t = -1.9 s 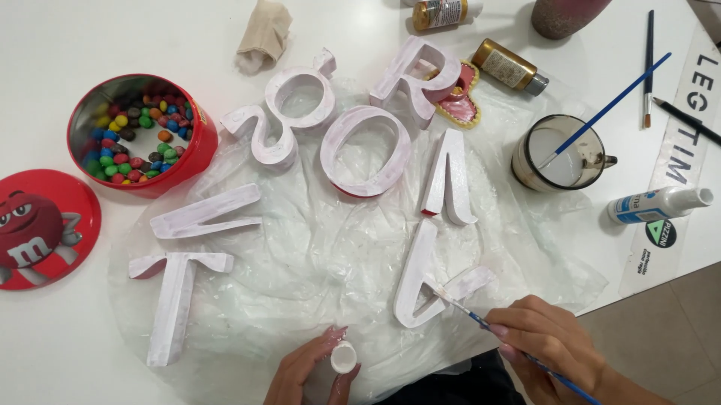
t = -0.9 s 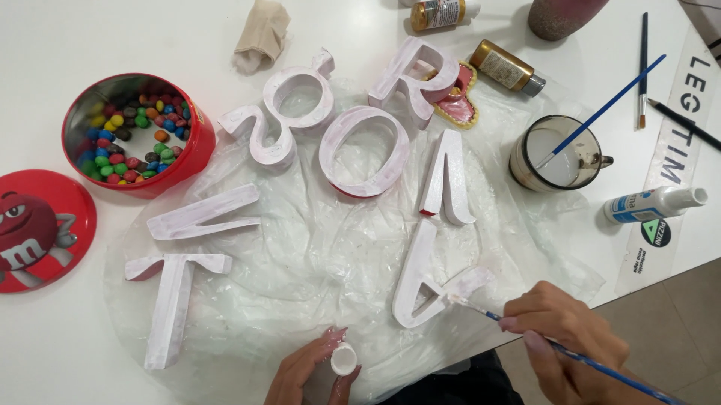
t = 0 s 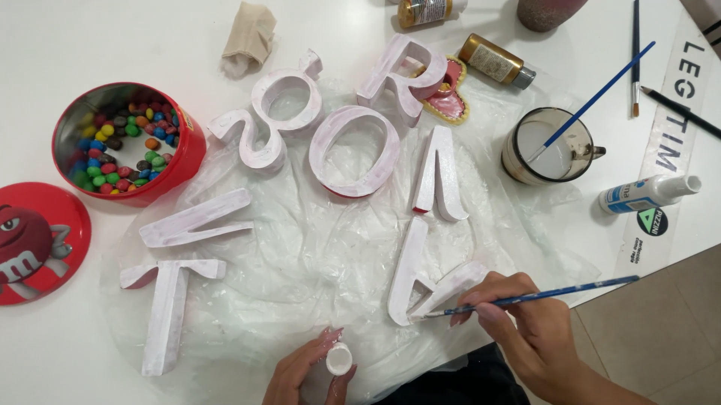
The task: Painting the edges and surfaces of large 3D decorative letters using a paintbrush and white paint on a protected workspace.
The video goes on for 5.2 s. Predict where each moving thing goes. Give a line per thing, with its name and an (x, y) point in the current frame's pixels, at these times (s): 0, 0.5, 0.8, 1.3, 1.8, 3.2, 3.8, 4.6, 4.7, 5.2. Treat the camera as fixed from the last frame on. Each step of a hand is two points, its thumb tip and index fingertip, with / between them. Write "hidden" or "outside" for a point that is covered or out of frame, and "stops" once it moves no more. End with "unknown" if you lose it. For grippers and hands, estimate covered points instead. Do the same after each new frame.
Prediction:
blue paintbrush with white paint smears: (527, 297) (583, 271) (588, 258) (598, 244) (594, 233) (632, 257) (628, 227) (630, 236) (618, 245) (614, 249)
left hand: (347, 367)/(337, 342) (349, 363)/(335, 343) (349, 361)/(334, 341) (342, 366)/(329, 331) (348, 359)/(334, 336) (352, 363)/(347, 344) (318, 373)/(330, 347) (311, 368)/(325, 347) stops
right hand: (483, 303)/(467, 297) (530, 273)/(519, 272) (547, 262)/(532, 259) (568, 244)/(562, 258) (561, 228)/(560, 252) (592, 262)/(570, 255) (579, 235)/(561, 240) (578, 241)/(558, 242) (566, 252)/(545, 250) (560, 257)/(539, 257)

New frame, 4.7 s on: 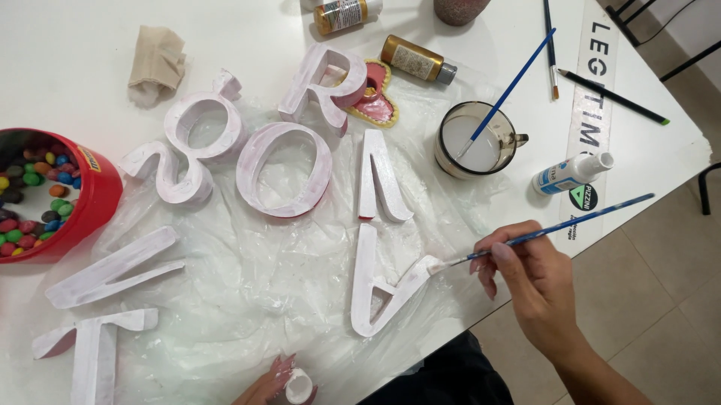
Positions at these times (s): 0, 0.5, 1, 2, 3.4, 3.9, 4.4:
blue paintbrush with white paint smears: (543, 232) (539, 236) (536, 225) (515, 253) (556, 228) (536, 242) (549, 240)
left hand: (291, 390)/(304, 365) (293, 391)/(302, 367) (291, 374)/(298, 357) (302, 385)/(311, 362) unknown
right hand: (498, 245)/(481, 246) (493, 251)/(475, 253) (485, 240)/(468, 243) (467, 269)/(450, 270) (498, 242)/(485, 243) (489, 251)/(474, 251) (503, 249)/(487, 249)

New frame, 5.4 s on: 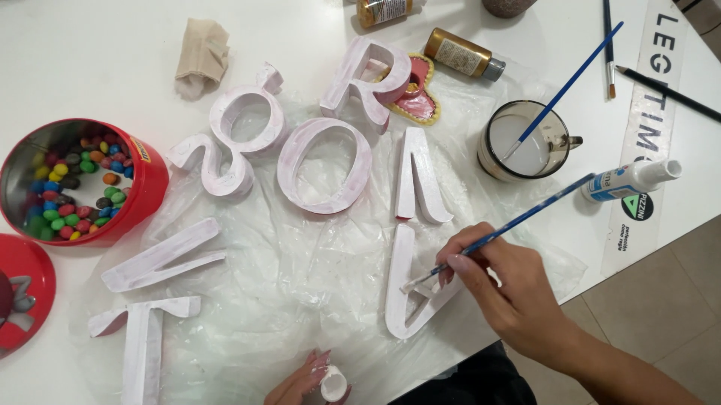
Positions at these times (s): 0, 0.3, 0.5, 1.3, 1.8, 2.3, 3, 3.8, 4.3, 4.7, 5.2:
blue paintbrush with white paint smears: (499, 232) (493, 238) (500, 209) (477, 213) (495, 226) (478, 256) (501, 184) (462, 182) (432, 253) (437, 188) (486, 167)
left hand: (322, 371)/(329, 353) (322, 375)/(330, 359) (323, 375)/(331, 358) (327, 376)/(336, 357) (327, 374)/(336, 357) (329, 374)/(337, 357) (333, 377)/(341, 360) (335, 379)/(347, 363) (346, 388)/(348, 374) (341, 391)/(354, 377) (344, 396)/(356, 377)
right hand: (462, 250)/(446, 263) (455, 262)/(440, 274) (452, 241)/(441, 250) (437, 247)/(428, 255) (439, 258)/(427, 266) (424, 285)/(413, 290) (437, 214)/(430, 216) (423, 214)/(419, 219) (398, 285)/(389, 293) (405, 226)/(405, 233) (429, 202)/(425, 205)

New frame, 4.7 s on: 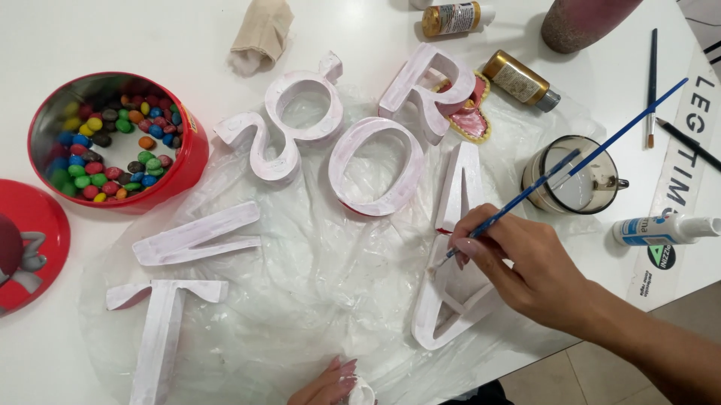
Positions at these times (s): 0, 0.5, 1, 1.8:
blue paintbrush with white paint smears: (505, 209) (564, 197) (544, 247) (544, 247)
left hand: (343, 396)/(356, 384) (341, 402)/(355, 384) (334, 403)/(348, 380) (359, 399)/(347, 380)
right hand: (466, 242)/(460, 249) (497, 222)/(488, 225) (496, 267)/(478, 267) (495, 272)/(480, 272)

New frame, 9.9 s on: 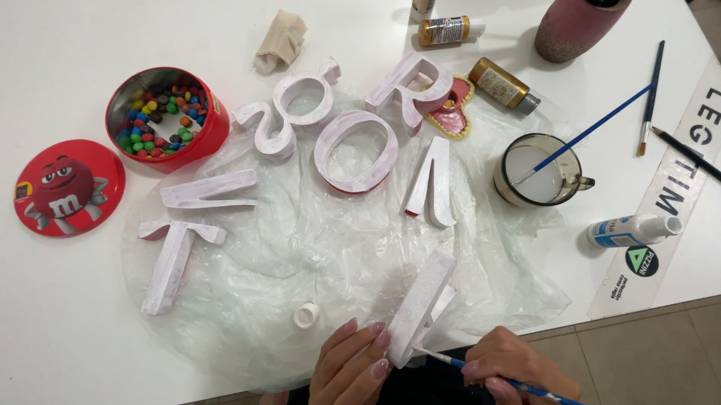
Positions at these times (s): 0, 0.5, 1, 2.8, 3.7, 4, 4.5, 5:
blue paintbrush with white paint smears: (496, 376) (533, 378) (519, 375) (632, 271) (532, 245) (550, 256) (629, 304) (659, 194)
white 3D letter A: (424, 309) (423, 309) (420, 306) (405, 297) (414, 307) (409, 307) (400, 297) (403, 296)
left hand: (383, 373)/(383, 367) (387, 364)/(380, 365) (386, 359)/(377, 361) (378, 346)/(366, 335) (382, 343)/(371, 354) (383, 345)/(367, 354) (382, 333)/(356, 334) (382, 340)/(361, 336)
right hand: (489, 372)/(468, 370) (520, 369)/(499, 363) (519, 367)/(494, 358) (587, 272)/(556, 268) (509, 256)/(483, 274) (523, 267)/(494, 278) (573, 289)/(562, 275) (622, 185)/(597, 191)

